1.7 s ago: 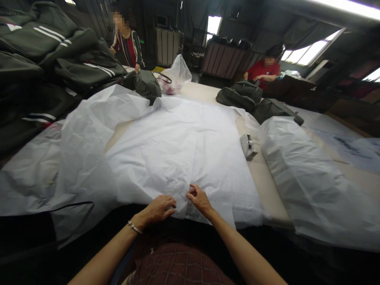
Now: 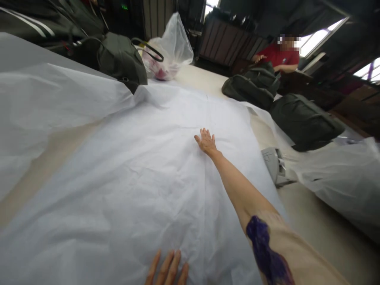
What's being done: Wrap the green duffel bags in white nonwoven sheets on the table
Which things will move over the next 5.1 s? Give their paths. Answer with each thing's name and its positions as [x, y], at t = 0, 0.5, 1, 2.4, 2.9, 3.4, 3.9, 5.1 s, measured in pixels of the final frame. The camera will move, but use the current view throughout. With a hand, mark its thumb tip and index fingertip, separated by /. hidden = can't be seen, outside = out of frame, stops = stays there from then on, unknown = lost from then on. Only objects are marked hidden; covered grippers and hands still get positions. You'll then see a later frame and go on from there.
right hand: [194, 138]/[200, 131] [195, 130]/[200, 124] [199, 268]/[193, 223] [292, 169]/[288, 170] [297, 195]/[294, 202] outside outside [307, 178]/[305, 183]

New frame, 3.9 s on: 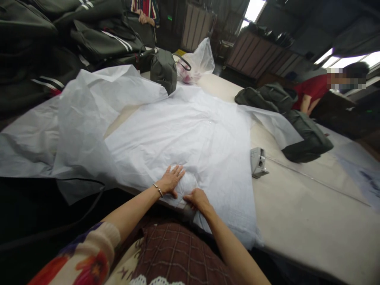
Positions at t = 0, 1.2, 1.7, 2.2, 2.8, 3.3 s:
right hand: [185, 199]/[189, 204] [273, 165]/[271, 169] [270, 165]/[269, 169] unknown

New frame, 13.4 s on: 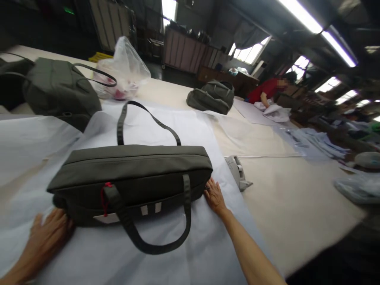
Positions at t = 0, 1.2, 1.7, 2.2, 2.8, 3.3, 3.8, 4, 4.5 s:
green duffel bag with white stripes: [134, 184] [143, 166] [148, 177] [153, 213] [152, 206] [155, 221] [154, 245] [154, 245] [151, 250]
right hand: [206, 191]/[205, 181] [209, 168]/[206, 171] [215, 159]/[207, 155] [228, 191]/[223, 181] [234, 182]/[226, 179] [235, 198]/[227, 186] [232, 181]/[227, 183] [202, 164]/[204, 169] [201, 159]/[194, 154]

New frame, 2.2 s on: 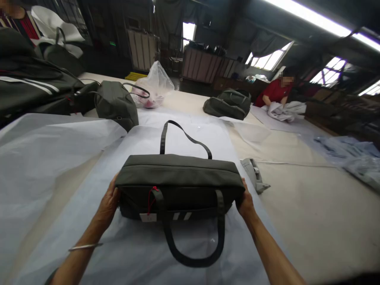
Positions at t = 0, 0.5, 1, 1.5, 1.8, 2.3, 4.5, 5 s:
white nonwoven sheet: [160, 236] [160, 236] [160, 236] [160, 236] [160, 236] [160, 236] [160, 236] [165, 155]
green duffel bag with white stripes: [179, 187] [181, 178] [182, 191] [183, 203] [183, 203] [181, 207] [158, 171] [158, 171]
left hand: [120, 181]/[123, 170] [123, 171]/[125, 160] [123, 187]/[125, 173] [132, 223]/[129, 205] [182, 258]/[190, 249] [187, 263]/[200, 233] unknown
right hand: [241, 182]/[236, 174] [246, 172]/[239, 170] [248, 187]/[240, 178] [245, 173]/[240, 175] [218, 154]/[219, 160] [218, 144]/[212, 143] [196, 126]/[196, 124] [195, 129]/[196, 128]

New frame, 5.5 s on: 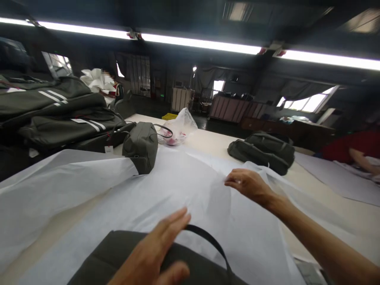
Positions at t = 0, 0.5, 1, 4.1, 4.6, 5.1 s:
white nonwoven sheet: [184, 198] [160, 231] outside outside outside hidden

